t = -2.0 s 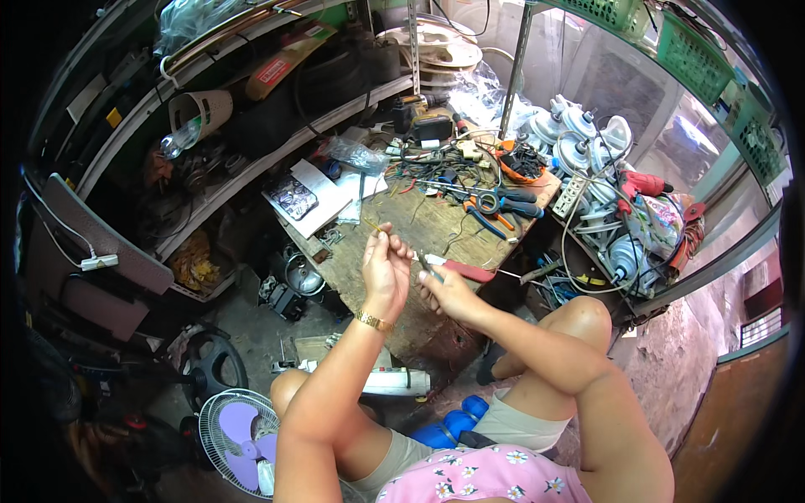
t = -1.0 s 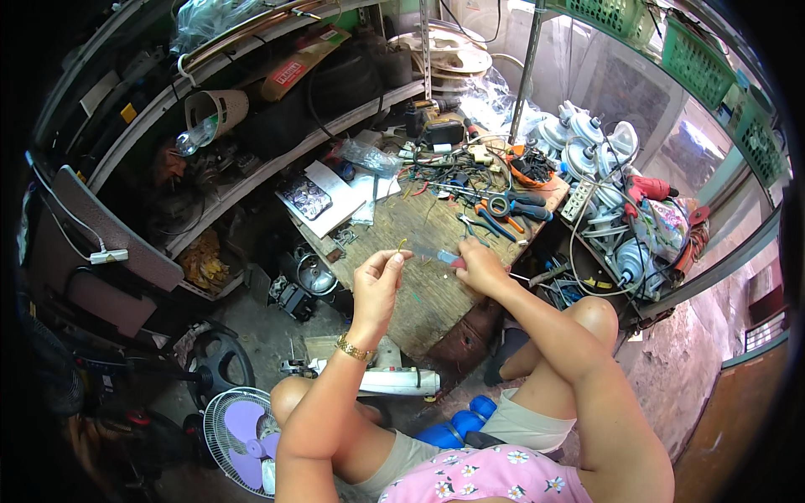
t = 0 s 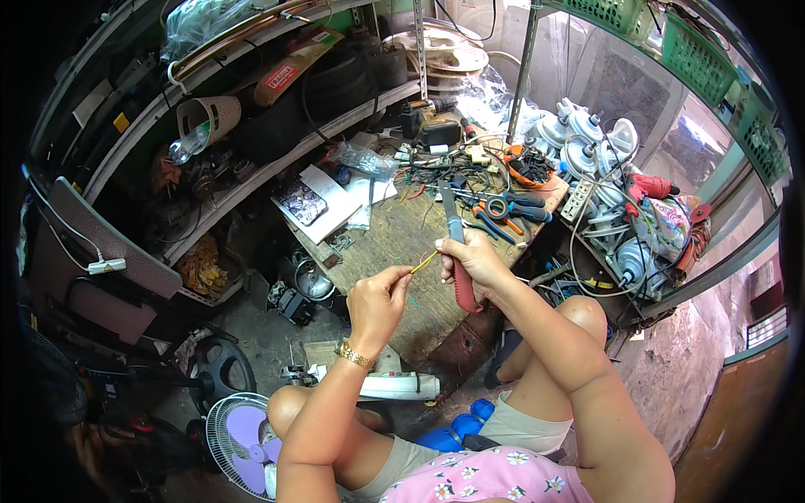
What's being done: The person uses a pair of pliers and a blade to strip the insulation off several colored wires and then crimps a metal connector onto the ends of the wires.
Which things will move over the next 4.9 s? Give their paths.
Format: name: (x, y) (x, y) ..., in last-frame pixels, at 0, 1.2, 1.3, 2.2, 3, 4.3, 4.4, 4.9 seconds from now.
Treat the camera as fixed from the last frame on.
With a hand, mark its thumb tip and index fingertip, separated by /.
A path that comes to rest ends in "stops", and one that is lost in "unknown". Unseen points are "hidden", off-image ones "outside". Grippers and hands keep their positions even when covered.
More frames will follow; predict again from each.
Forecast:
red utility knife: (457, 245) (460, 235) (460, 235) (433, 270) (427, 278) (439, 263) (442, 259) (508, 206)
thin yellow wire: (425, 260) (426, 256) (426, 257) (418, 245) (425, 255) (426, 265) (428, 266) (427, 279)
left hand: (405, 277)/(406, 272) (412, 275)/(412, 277) (415, 276)/(414, 276) (403, 277)/(405, 276) (409, 282)/(411, 277) (415, 292)/(412, 291) (416, 293)/(413, 293) (405, 308)/(404, 309)
right hand: (438, 243)/(445, 251) (435, 245)/(439, 244) (437, 240)/(440, 242) (423, 263)/(419, 260) (419, 277)/(415, 267) (435, 259)/(429, 254) (438, 256)/(433, 252) (501, 190)/(493, 188)

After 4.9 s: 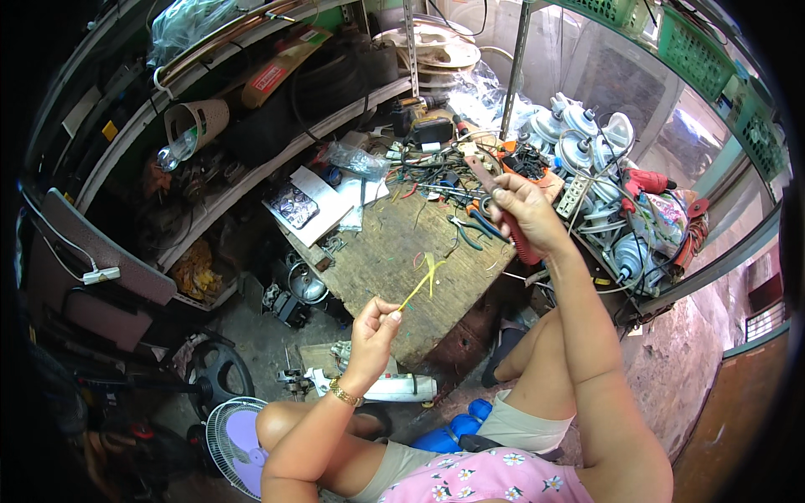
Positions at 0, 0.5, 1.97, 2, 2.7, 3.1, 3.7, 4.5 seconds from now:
red utility knife: (503, 207) (436, 262) (448, 250) (446, 252) (445, 252) (443, 265) (426, 281) (431, 267)
thin yellow wire: (421, 282) (410, 278) (407, 269) (408, 271) (416, 281) (418, 272) (414, 271) (414, 278)
left hand: (399, 311)/(398, 313) (401, 300)/(398, 304) (394, 305)/(392, 307) (395, 305)/(393, 307) (404, 292)/(405, 290) (410, 289)/(412, 297) stops
right hand: (495, 190)/(488, 188) (430, 260)/(425, 252) (443, 249)/(434, 236) (438, 255)/(428, 242) (425, 265)/(433, 266) (430, 253)/(424, 256) (415, 282)/(414, 276) (424, 265)/(422, 265)

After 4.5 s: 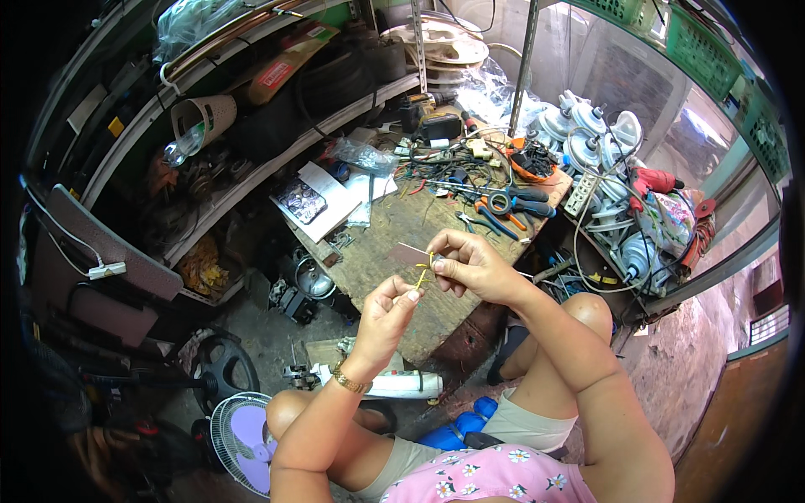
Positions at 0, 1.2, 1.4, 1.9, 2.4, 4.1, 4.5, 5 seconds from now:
red utility knife: (440, 263) (461, 269) (461, 268) (458, 276) (460, 267) (455, 266) (475, 240) (463, 242)
thin yellow wire: (423, 274) (424, 276) (427, 276) (425, 250) (427, 263) (429, 263) (460, 251) (446, 268)
left hand: (418, 292)/(419, 298) (419, 284)/(414, 282) (414, 280)/(412, 278) (420, 279)/(416, 272) (418, 272)/(418, 270) (425, 273)/(419, 272) (464, 300)/(460, 302) (459, 305)/(459, 304)
right hand: (433, 261)/(431, 261) (433, 269)/(433, 273) (433, 267)/(433, 272) (430, 261)/(432, 271) (438, 247)/(431, 254) (430, 252)/(429, 260) (457, 216)/(453, 228) (444, 220)/(449, 228)

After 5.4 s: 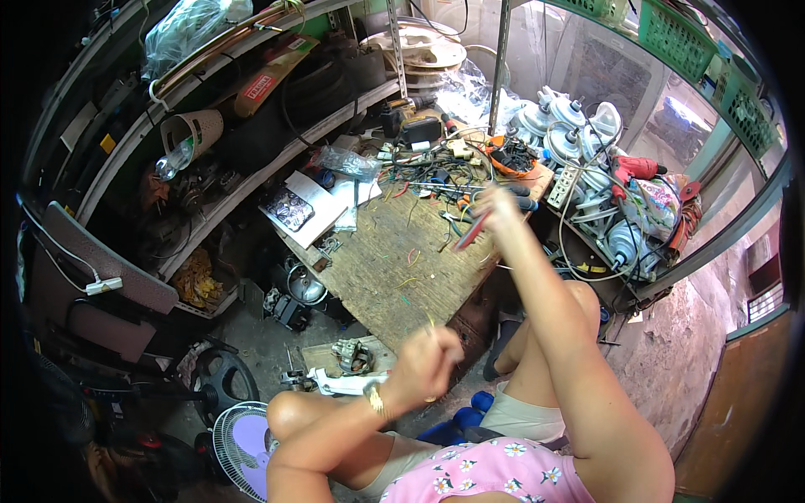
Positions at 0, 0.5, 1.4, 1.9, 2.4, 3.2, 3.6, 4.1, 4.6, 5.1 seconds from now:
red utility knife: (479, 223) (451, 280) (424, 282) (424, 279) (440, 248) (423, 279) (429, 282) (404, 296) stops
thin yellow wire: (433, 326) (371, 300) (397, 295) (396, 281) (424, 269) (396, 291) (399, 289) (394, 284) (399, 285) (399, 289)
left hand: (449, 351)/(446, 349) (320, 278)/(326, 283) (391, 300)/(388, 299) (395, 297)/(390, 276) (418, 286)/(415, 284) (389, 296)/(388, 300) (395, 294)/(396, 297) (390, 296)/(393, 297) (393, 300)/(396, 299) (395, 304)/(394, 305)
right hand: (486, 182)/(487, 190) (439, 300)/(435, 293) (405, 293)/(407, 283) (400, 288)/(402, 289) (419, 232)/(418, 239) (397, 292)/(412, 290) (403, 278)/(406, 277) (397, 296)/(392, 278) (399, 296)/(400, 286) (403, 297)/(402, 288)

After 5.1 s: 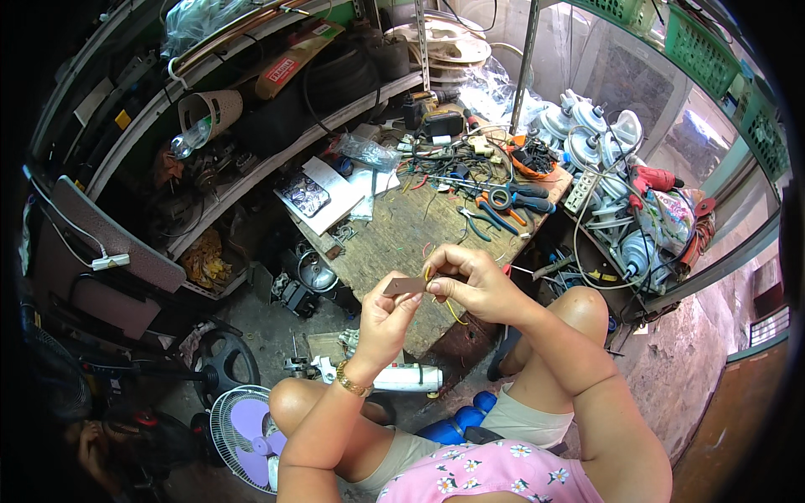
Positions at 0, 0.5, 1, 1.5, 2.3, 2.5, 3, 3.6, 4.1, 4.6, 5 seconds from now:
red utility knife: (435, 287) (519, 195) (456, 270) (447, 282) (457, 233) stops
thin yellow wire: (426, 278) (434, 306) (427, 278) (426, 280) (378, 269) (370, 265) (404, 280) (408, 266) (401, 272) (408, 268) (414, 273)
left hand: (421, 293)/(419, 294) (424, 307)/(424, 310) (413, 289)/(409, 288) (422, 291)/(418, 295) (374, 270)/(376, 267) (371, 268)/(374, 266) (415, 286)/(420, 282) (393, 270)/(401, 269) (388, 270)/(394, 271) (397, 279)/(389, 268) (410, 281)/(408, 273)
right hand: (430, 286)/(430, 277) (494, 205)/(491, 194) (429, 286)/(429, 282) (427, 259)/(424, 263) (424, 280)/(416, 260) (447, 310)/(446, 302) (419, 292)/(407, 279) (422, 265)/(417, 260) (412, 282)/(407, 276) (421, 270)/(428, 267) (422, 273)/(426, 268)

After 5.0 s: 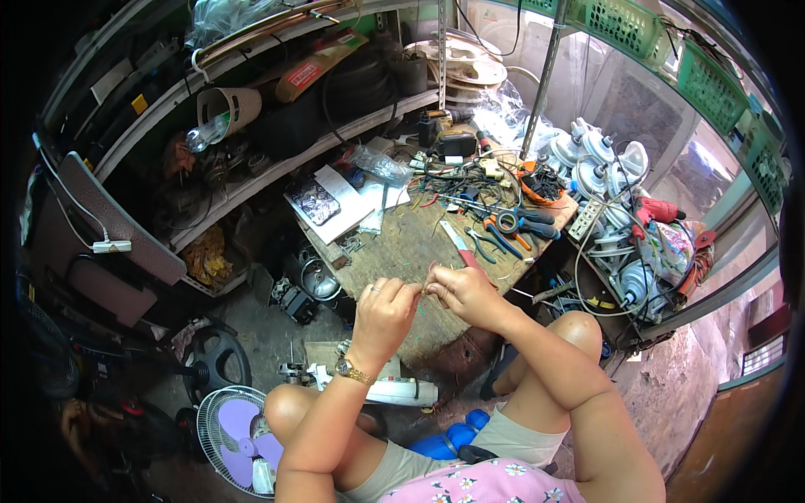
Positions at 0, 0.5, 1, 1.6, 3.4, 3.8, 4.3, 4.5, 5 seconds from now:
red utility knife: (463, 250) (463, 250) (463, 250) (463, 250) (463, 250) (469, 259) (476, 250) (524, 196) (597, 200)
thin yellow wire: (423, 289) (423, 291) (418, 299) (419, 336) hidden hidden hidden hidden hidden
left hand: (418, 297)/(417, 289) (417, 298)/(412, 292) (423, 307)/(422, 310) (424, 345)/(425, 352) (266, 326)/(264, 323) (258, 307)/(258, 306) (353, 240)/(354, 234) (407, 232)/(406, 227) (499, 200)/(490, 194)
right hand: (430, 290)/(434, 286) (431, 297)/(431, 289) (422, 302)/(419, 294) (444, 336)/(426, 331) (482, 252)/(479, 262) (475, 265)/(480, 254) (480, 257)/(487, 243) (536, 214)/(527, 202) (600, 209)/(594, 200)

